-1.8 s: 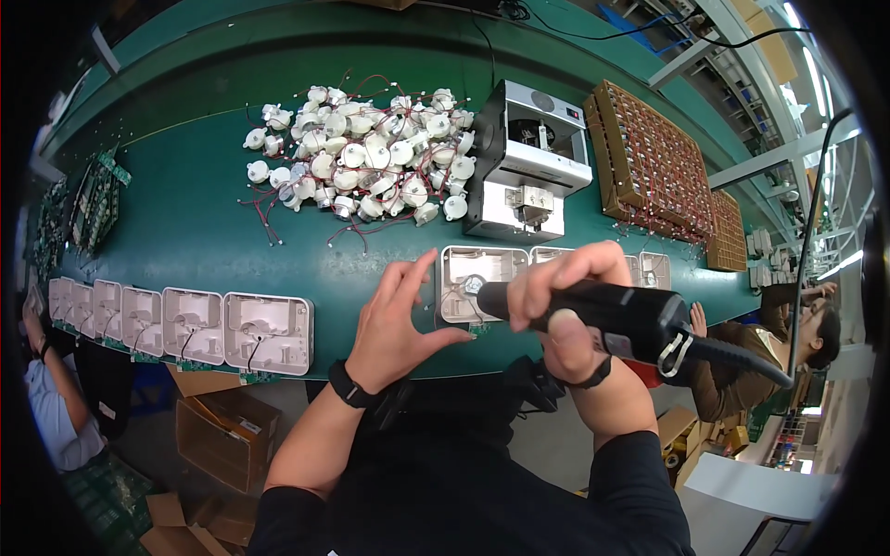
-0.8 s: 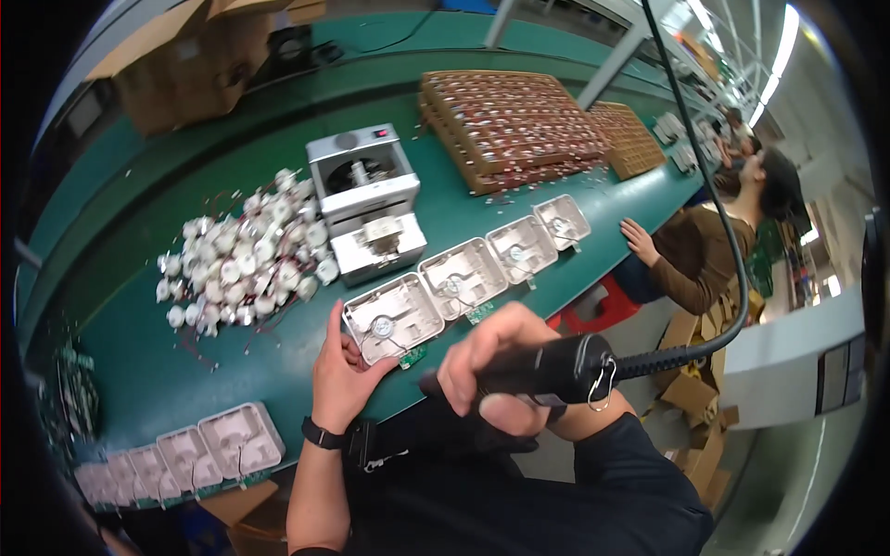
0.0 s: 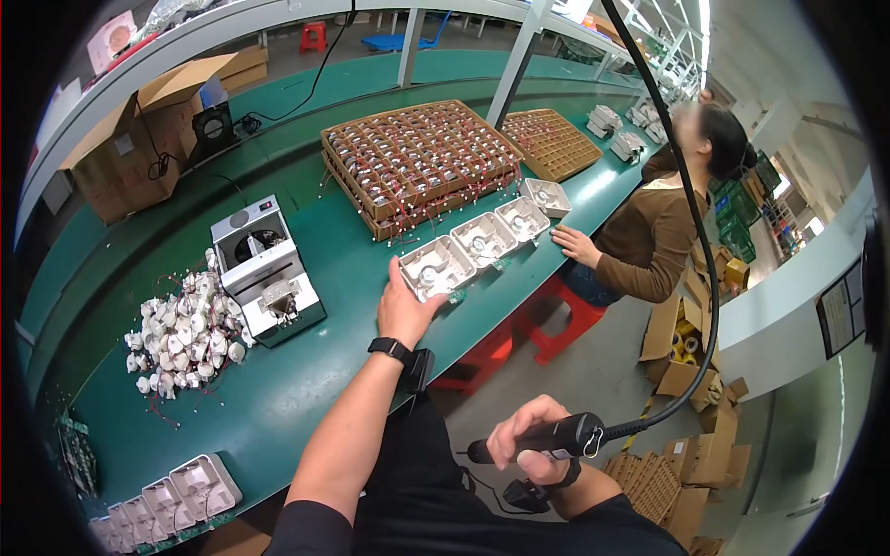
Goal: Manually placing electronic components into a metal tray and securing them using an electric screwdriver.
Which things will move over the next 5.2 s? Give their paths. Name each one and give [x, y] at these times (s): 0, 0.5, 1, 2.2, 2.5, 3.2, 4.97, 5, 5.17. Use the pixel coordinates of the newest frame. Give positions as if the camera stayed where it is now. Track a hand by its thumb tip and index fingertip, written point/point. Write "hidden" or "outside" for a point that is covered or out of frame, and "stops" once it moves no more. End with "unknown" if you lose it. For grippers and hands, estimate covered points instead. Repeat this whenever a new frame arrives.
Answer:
black electric screwdriver: [540, 439] [551, 455] [481, 446] [354, 360] [381, 270] [312, 264] stops
white rectangular tray: [437, 268] [461, 251] [546, 206] stops
white rectangular tray: [484, 240] [507, 233] [368, 313] [368, 313] [368, 313] [368, 313] hidden hidden hidden
white rectangular tray: [521, 220] [541, 213] [515, 250] hidden hidden hidden hidden hidden hidden
white rectangular tray: [545, 197] [567, 204] [567, 204] hidden hidden hidden hidden hidden hidden
white tray with circuit board: [206, 486] [206, 486] [206, 486] [301, 401] [346, 369] [375, 349] [389, 336] stops
white tray with circuit board: [168, 506] [168, 506] [168, 506] [246, 437] [285, 409] [312, 391] [318, 374] stops
white tray with circuit board: [142, 518] [142, 518] [142, 518] [206, 468] [238, 445] [262, 432] [259, 419] stops
white tray with circuit board: [122, 527] [122, 527] [122, 527] [164, 485] [187, 468] [209, 458] [208, 449] stops
left hand: [441, 297]/[392, 257] [467, 278]/[420, 239] [400, 355]/[366, 314] [192, 484]/[186, 483] [225, 465]/[213, 462] [257, 463]/[237, 449] [138, 383]/[128, 366] [139, 379]/[128, 361] [144, 368]/[133, 349]
right hand: [512, 461]/[519, 427] [528, 473]/[534, 442] [501, 435]/[492, 406] [342, 351]/[351, 327] [354, 258]/[369, 253] [376, 270]/[386, 244] [440, 353]/[448, 322] [433, 353]/[439, 323] [410, 358]/[413, 326]

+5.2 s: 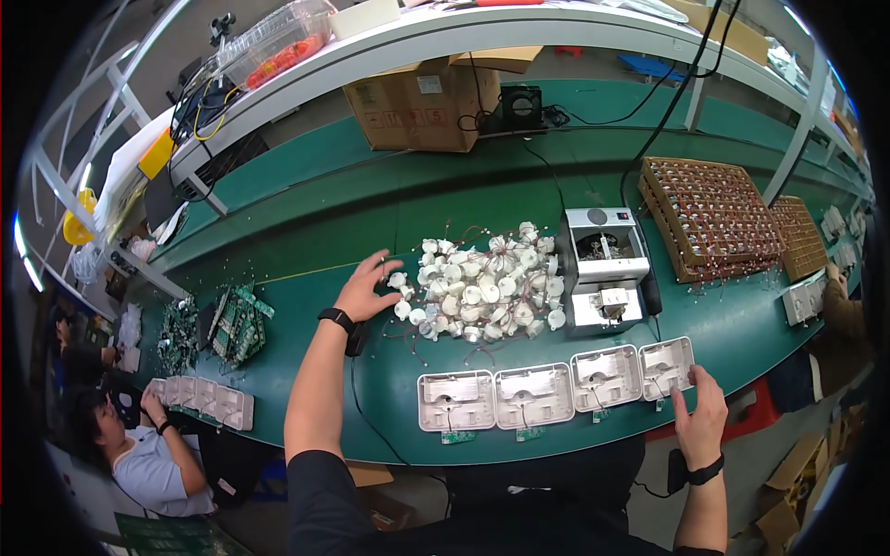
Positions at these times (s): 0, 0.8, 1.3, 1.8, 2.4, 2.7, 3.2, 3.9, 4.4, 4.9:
small white wired motor: hidden hidden hidden hidden hidden hidden [429, 255] [499, 98] [544, 282] [560, 463]
small white wired motor: hidden [395, 281] [395, 281] [395, 281] [400, 280] [402, 282] [347, 276] [285, 378] [393, 424] [532, 453]
small white wired motor: [394, 279] [329, 292] [360, 276] [329, 277] [335, 282] [337, 284] [341, 287] [302, 390] [402, 437] [538, 466]
small white wired motor: [381, 288] [327, 294] [352, 280] [329, 281] [338, 288] [342, 292] [349, 297] [307, 400] [420, 443] [522, 465]
left hand: [394, 294]/[389, 273] [333, 277]/[337, 277] [338, 253]/[355, 252] [328, 254]/[342, 246] [396, 283]/[391, 271] [406, 291]/[404, 268] [356, 283]/[354, 276] [289, 392]/[303, 354] [398, 446]/[411, 401] [560, 481]/[568, 449]
right hand: [681, 393]/[698, 369] [675, 411]/[689, 388] [673, 415]/[688, 393] [665, 413]/[678, 392] [625, 401]/[633, 377] [422, 287]/[426, 273] [417, 240]/[424, 239] outside/[463, 2] [465, 111]/[455, 95] [576, 474]/[560, 447]

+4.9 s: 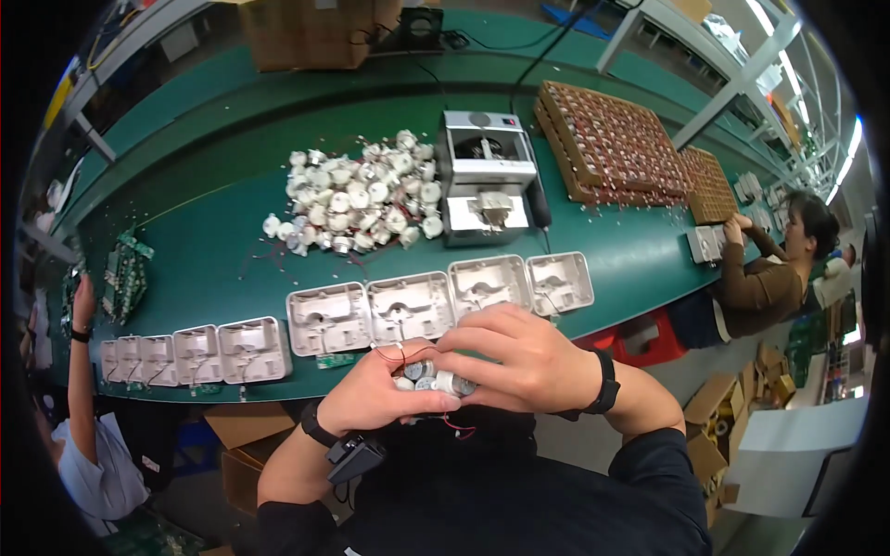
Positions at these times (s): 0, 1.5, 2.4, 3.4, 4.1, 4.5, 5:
small white wired motor: [446, 379] [480, 363] [552, 284] stops
small white wired motor: [416, 371] [453, 374] [484, 380] [476, 376] [481, 295] stops
small white wired motor: [423, 384] [441, 378] [462, 372] [454, 371] [406, 366] [416, 357] [433, 352]
small white wired motor: [405, 384] [437, 382] [449, 382] [444, 391] [387, 379] [400, 396] [382, 395]
left hand: [451, 400]/[455, 364] [474, 385]/[473, 352] [480, 393]/[484, 365] [475, 391]/[467, 341] [413, 371]/[422, 343] [418, 373]/[427, 331] [402, 400]/[409, 335]
right hand: [468, 392]/[441, 357] [487, 375]/[486, 359] [553, 299]/[554, 286] [484, 390]/[481, 365] [487, 308]/[486, 292] [477, 323]/[471, 299] [445, 369]/[423, 337]

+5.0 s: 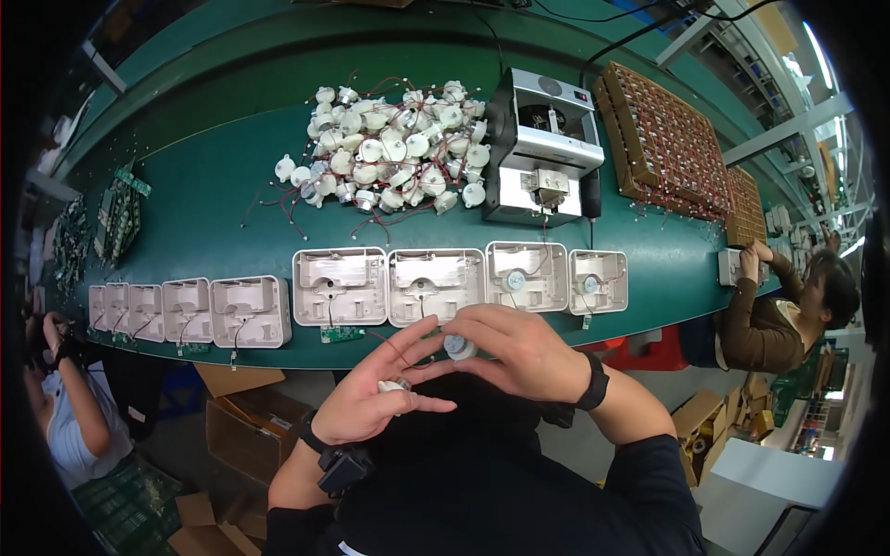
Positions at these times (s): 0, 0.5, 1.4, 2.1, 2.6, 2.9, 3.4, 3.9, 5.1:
black electric screwdriver: [591, 188] [591, 188] [591, 188] [591, 188] [591, 188] [591, 188] [591, 188] [591, 188] [707, 250]
small white wired motor: [458, 345] [451, 368] [425, 289] [421, 283] stops
small white wired motor: [394, 386] [399, 385] [387, 373] [395, 365] [383, 358] [390, 362] [380, 364] [323, 295] [319, 282]
left hand: [415, 396]/[431, 320] [429, 375]/[443, 345] [381, 383]/[397, 359] [397, 387]/[390, 354] [383, 379]/[369, 351] [385, 383]/[378, 357] [378, 377]/[372, 355] [325, 308]/[321, 278] [315, 299]/[317, 262]
right hand: [467, 364]/[451, 327] [453, 389]/[446, 355] [435, 307]/[425, 290] [402, 372]/[404, 352] [398, 369]/[393, 355] [403, 365]/[393, 368] [394, 368]/[386, 373] [508, 342]/[495, 312] [708, 218]/[712, 225]

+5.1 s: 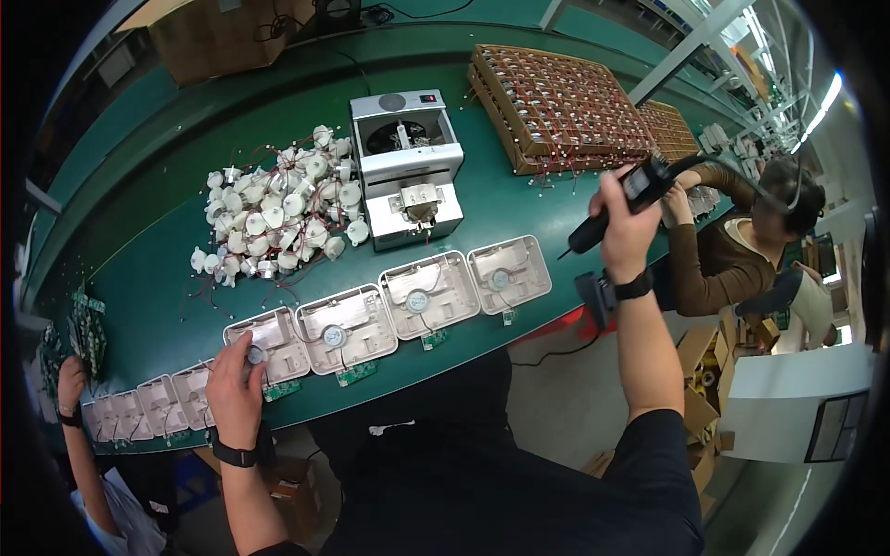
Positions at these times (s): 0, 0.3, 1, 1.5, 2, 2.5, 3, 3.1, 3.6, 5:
black electric screwdriver: [619, 206] [602, 210] [501, 123] [584, 201] [622, 235] [603, 229] [573, 224] [567, 220] [575, 168] [560, 243]
left hand: [258, 369]/[247, 337] [260, 368]/[247, 338] [257, 363]/[243, 335] [258, 368]/[245, 338] [390, 379]/[381, 334] [483, 321]/[493, 269] [478, 299]/[492, 268] [479, 296]/[493, 268] [481, 309]/[488, 280] [242, 363]/[215, 346]
right hand: [608, 173]/[616, 178] [588, 186]/[593, 189] [461, 105]/[467, 110] [552, 178]/[546, 161] [607, 213]/[612, 199] [569, 213]/[582, 199] [534, 213]/[551, 200] [530, 213]/[546, 200] [525, 154]/[537, 136] [529, 233]/[541, 213]

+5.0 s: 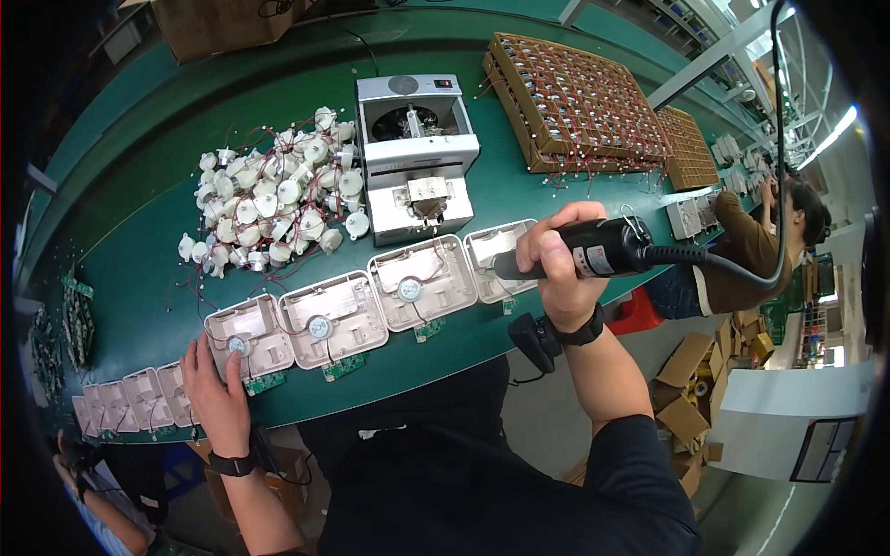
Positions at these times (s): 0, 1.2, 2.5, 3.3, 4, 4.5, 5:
black electric screwdriver: [577, 252] [516, 134] [567, 226] [541, 255] [550, 195] [534, 260] [501, 282]
white tray with circuit board: [502, 260] hidden hidden [504, 232] hidden hidden [547, 250]
white tray with circuit board: [423, 282] [454, 278] [461, 277] [439, 275] [444, 269] stops
white tray with circuit board: [334, 318] [370, 314] [372, 316] [374, 310] [407, 302] stops
white tray with circuit board: [249, 339] [288, 330] [296, 329] [303, 329] [314, 325] [334, 317] [333, 318]
small white wired motor: [238, 346] [273, 340] [281, 339] [288, 338] [297, 337] [316, 327] [316, 328]
left hand: [228, 356]/[200, 337] [271, 353]/[235, 332] [279, 346]/[250, 324] [284, 335]/[256, 307] [297, 331]/[267, 303] [316, 324]/[284, 297] [315, 324]/[285, 297]
right hand: [545, 238]/[560, 217] [479, 122]/[487, 113] [519, 209]/[535, 181] [496, 247]/[514, 218] [506, 176]/[518, 151] [494, 239]/[508, 211] [441, 280]/[463, 250]

